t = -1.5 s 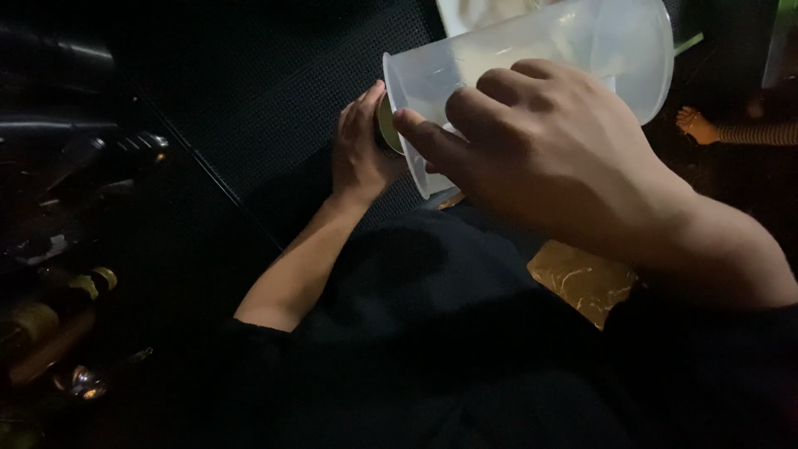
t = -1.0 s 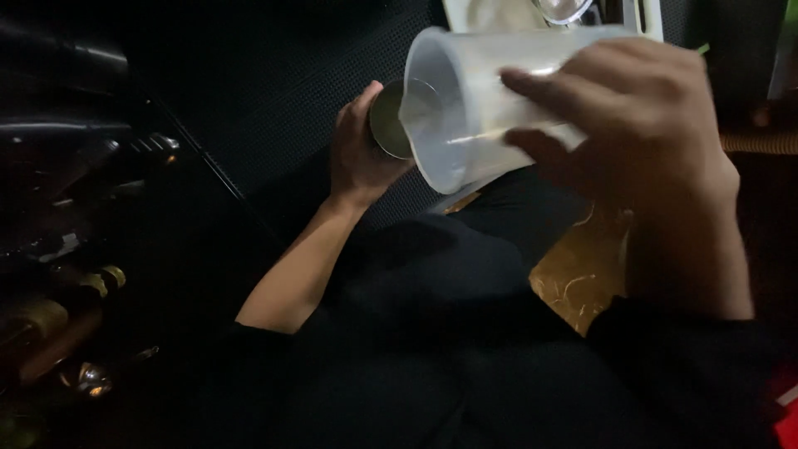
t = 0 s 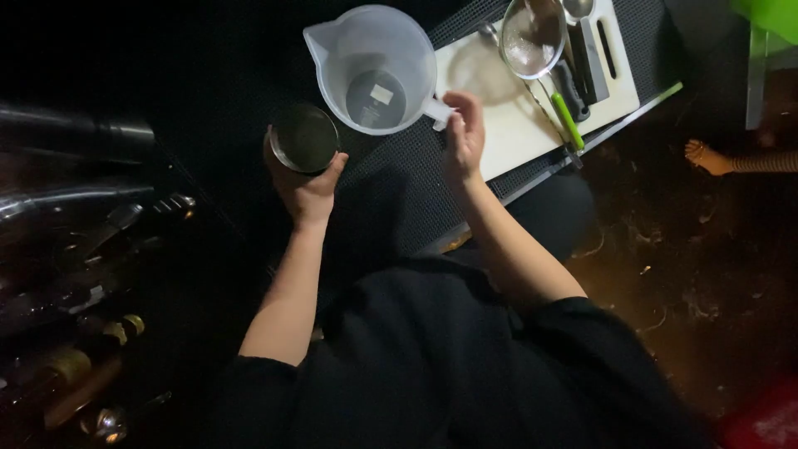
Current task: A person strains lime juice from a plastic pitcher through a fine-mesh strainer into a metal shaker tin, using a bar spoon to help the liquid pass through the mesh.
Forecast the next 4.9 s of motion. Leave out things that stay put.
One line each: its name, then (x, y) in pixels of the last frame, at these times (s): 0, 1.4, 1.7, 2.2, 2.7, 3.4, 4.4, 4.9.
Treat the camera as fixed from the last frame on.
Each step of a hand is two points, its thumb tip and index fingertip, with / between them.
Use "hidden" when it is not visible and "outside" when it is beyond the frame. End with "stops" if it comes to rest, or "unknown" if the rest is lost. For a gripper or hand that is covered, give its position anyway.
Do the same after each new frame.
translucent plastic pitcher: (374, 72) (378, 104) stops
metal shaker tin: (304, 140) (331, 167) (337, 164) (335, 159) (324, 156) (327, 159) stops
green-handled mesh strainer: (532, 37) (532, 37) (532, 37) (532, 37) (533, 73) (377, 85) (387, 92) (387, 92)
left hand: (344, 152)/(269, 127) (362, 179)/(296, 147) (372, 181)/(303, 146) (371, 180)/(305, 140) (361, 175)/(292, 142) (363, 175)/(294, 141) stops
right hand: (453, 111)/(447, 93) (473, 169)/(491, 146) (459, 177)/(474, 152) (455, 183)/(468, 157) (550, 112)/(563, 91) (479, 83)/(481, 69) (459, 160)/(476, 129) (468, 141)/(482, 111)

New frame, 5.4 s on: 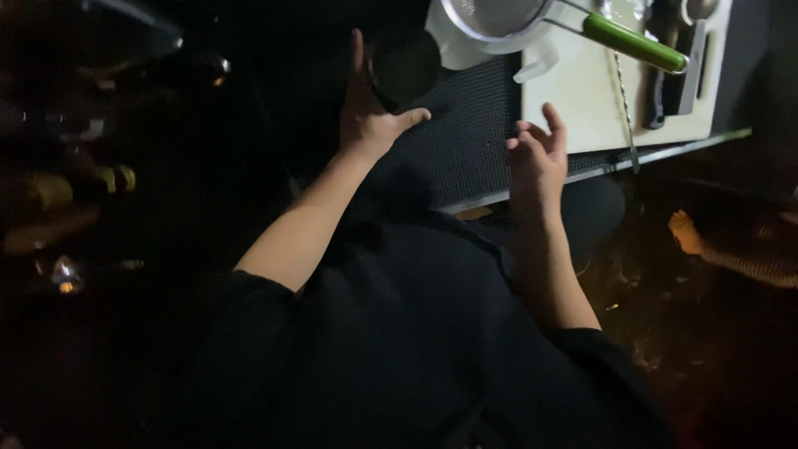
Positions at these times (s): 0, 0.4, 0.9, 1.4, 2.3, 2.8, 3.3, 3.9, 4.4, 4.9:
left hand: (430, 117)/(363, 39) (386, 160)/(338, 121) (353, 209)/(345, 186) (344, 238)/(329, 227) (346, 237)/(337, 229) (198, 235)/(193, 228) (113, 231)/(113, 224) (134, 228)/(123, 215) (217, 192)/(220, 185) (400, 109)/(391, 81)
right hand: (522, 134)/(544, 109) (501, 170)/(519, 146) (446, 208)/(458, 177) (433, 220)/(433, 187) (431, 229)/(426, 212) (276, 214)/(274, 196) (160, 191)/(152, 173) (75, 162)/(57, 134) (268, 161)/(270, 139) (506, 106)/(511, 90)

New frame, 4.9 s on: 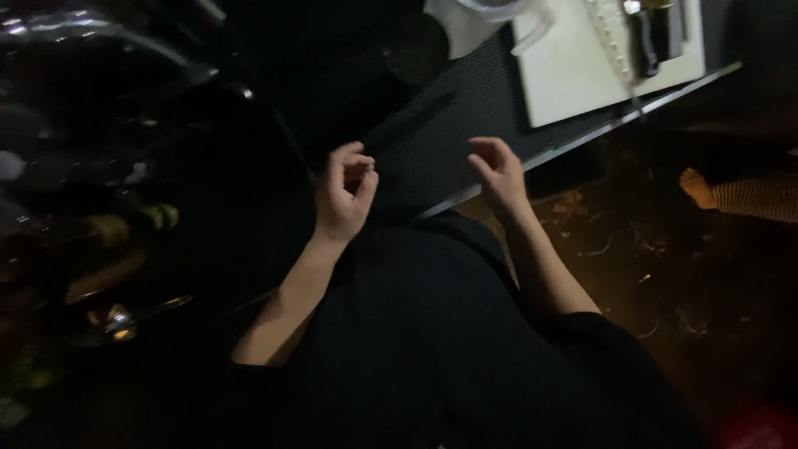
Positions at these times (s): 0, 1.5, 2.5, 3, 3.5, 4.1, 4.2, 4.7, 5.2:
metal shaker tin: (415, 50) (377, 125) (388, 126) (400, 67) (366, 72) stops
long bar spoon with fork end: (615, 56) (556, 130) (603, 131) (654, 132) (576, 127) (557, 128) (551, 125) (561, 119) (557, 120)
left hand: (374, 172)/(363, 150) (426, 160)/(357, 105) (423, 165)/(362, 105) (425, 99)/(383, 20) (414, 86)/outside (414, 82)/outside (413, 82)/outside (413, 86)/outside (415, 81)/outside
right hand: (471, 156)/(474, 142) (561, 140)/(562, 141) (724, 174)/(733, 173) (701, 144)/(683, 134) (541, 102)/(551, 111) (525, 99)/(525, 108) (524, 96)/(525, 105) (527, 89)/(528, 97) (528, 80)/(523, 88)

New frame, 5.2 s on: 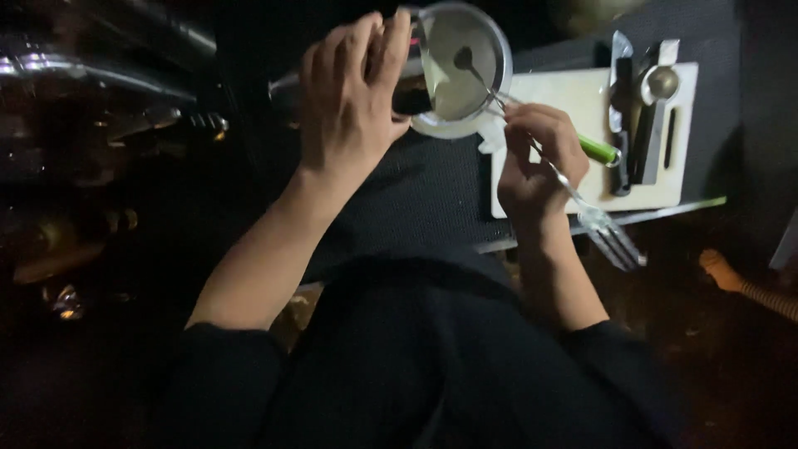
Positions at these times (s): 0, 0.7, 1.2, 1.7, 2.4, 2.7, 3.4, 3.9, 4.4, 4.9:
metal shaker tin: (355, 81) (353, 73) (355, 79) (355, 79) (354, 77) (353, 71) (352, 66) (356, 57) (372, 57) (358, 73)
long bar spoon with fork end: (546, 160) (551, 152) (546, 165) (547, 191) (568, 195) (580, 199) (582, 211) (566, 200) (532, 192) (545, 185)
left hand: (410, 94)/(402, 6) (407, 97)/outside (405, 97)/(404, 8) (411, 100)/(408, 13) (403, 93)/(412, 7) (403, 94)/(413, 3) (397, 73)/outside (392, 47)/(436, 1) (421, 49)/(466, 15) (403, 69)/(414, 13)
right hand: (517, 115)/(508, 124) (512, 116)/(507, 128) (504, 121)/(510, 130) (504, 133)/(512, 135) (519, 126)/(524, 129) (527, 128)/(529, 132) (521, 130)/(525, 132) (524, 133)/(525, 137) (524, 133)/(523, 136) (516, 137)/(515, 141)

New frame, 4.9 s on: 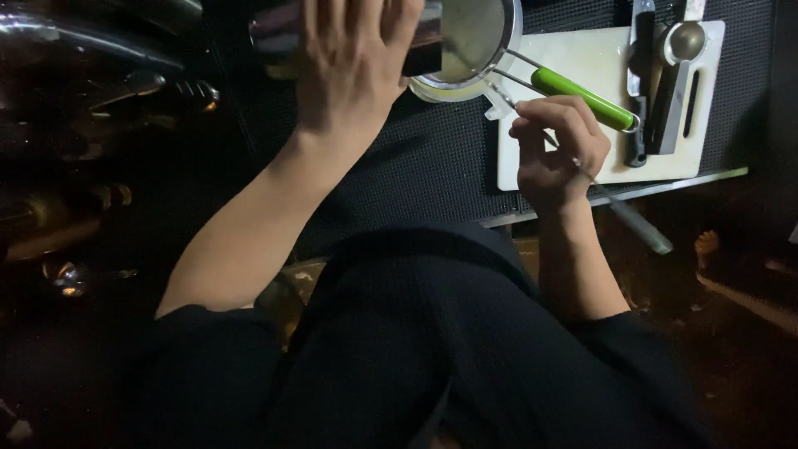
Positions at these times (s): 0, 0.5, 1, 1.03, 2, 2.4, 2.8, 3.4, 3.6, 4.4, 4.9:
metal shaker tin: (349, 40) (344, 69) (358, 113) (356, 112) (359, 116) (354, 111) stops
green-handled mesh strainer: (471, 35) (471, 35) (471, 35) (471, 35) (471, 35) (471, 35) (471, 35) (436, 38) (447, 38) stops
long bar spoon with fork end: (555, 143) hidden hidden hidden (704, 152) (608, 119) (559, 99) stops
left hand: (398, 36)/outside (383, 110)/(297, 45) (392, 143)/(325, 88) (390, 142)/(323, 88) (389, 145)/(325, 95) (387, 138)/(325, 86) stops
right hand: (521, 108)/(519, 113) (524, 106)/(518, 108) (515, 108)/(507, 115) (514, 110)/(508, 115) (732, 160)/(703, 154) (643, 131)/(636, 130) (543, 136)/(553, 118) (604, 87)/(582, 77) (604, 92)/(582, 83) (593, 90)/(576, 85) (585, 92)/(568, 91)

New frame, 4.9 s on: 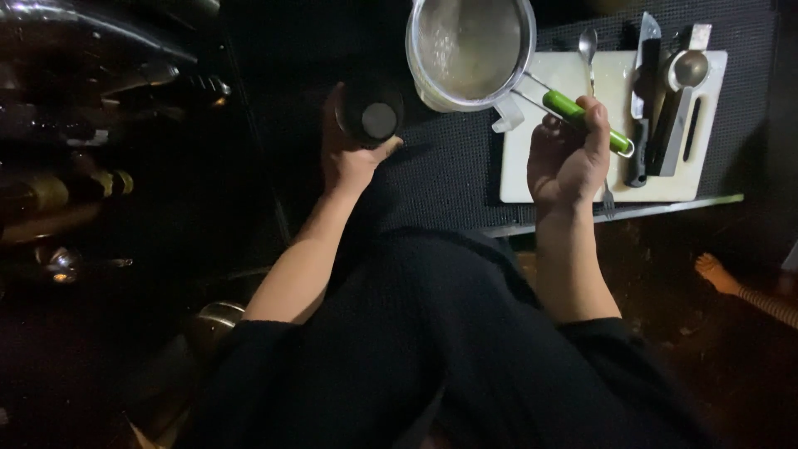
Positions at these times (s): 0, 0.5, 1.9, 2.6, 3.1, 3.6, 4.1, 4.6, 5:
translucent plastic pitcher: (464, 75) (464, 75) (464, 75) (489, 65) (549, 146) (541, 162) (528, 151) (508, 135) (485, 128)
metal shaker tin: (372, 111) (371, 110) (376, 103) (380, 104) (441, 133) (447, 143) (441, 143) (426, 136) (414, 140)
green-handled mesh strainer: (470, 44) (475, 44) (631, 73) (617, 68) stops
left hand: (398, 143)/(341, 89) (399, 141)/(341, 90) (406, 136)/(352, 82) (408, 136)/(351, 81) (461, 150)/(427, 97) (467, 170)/(435, 110) (464, 179)/(426, 113) (453, 170)/(411, 108) (448, 170)/(409, 108)
right hand: (596, 107)/(580, 105) (593, 108)/(580, 108) (619, 168)/(606, 162) (537, 115)/(540, 109) (606, 169)/(629, 157) (554, 172)/(580, 161) (519, 160)/(553, 160) (495, 151)/(524, 162) (454, 161)/(460, 161)

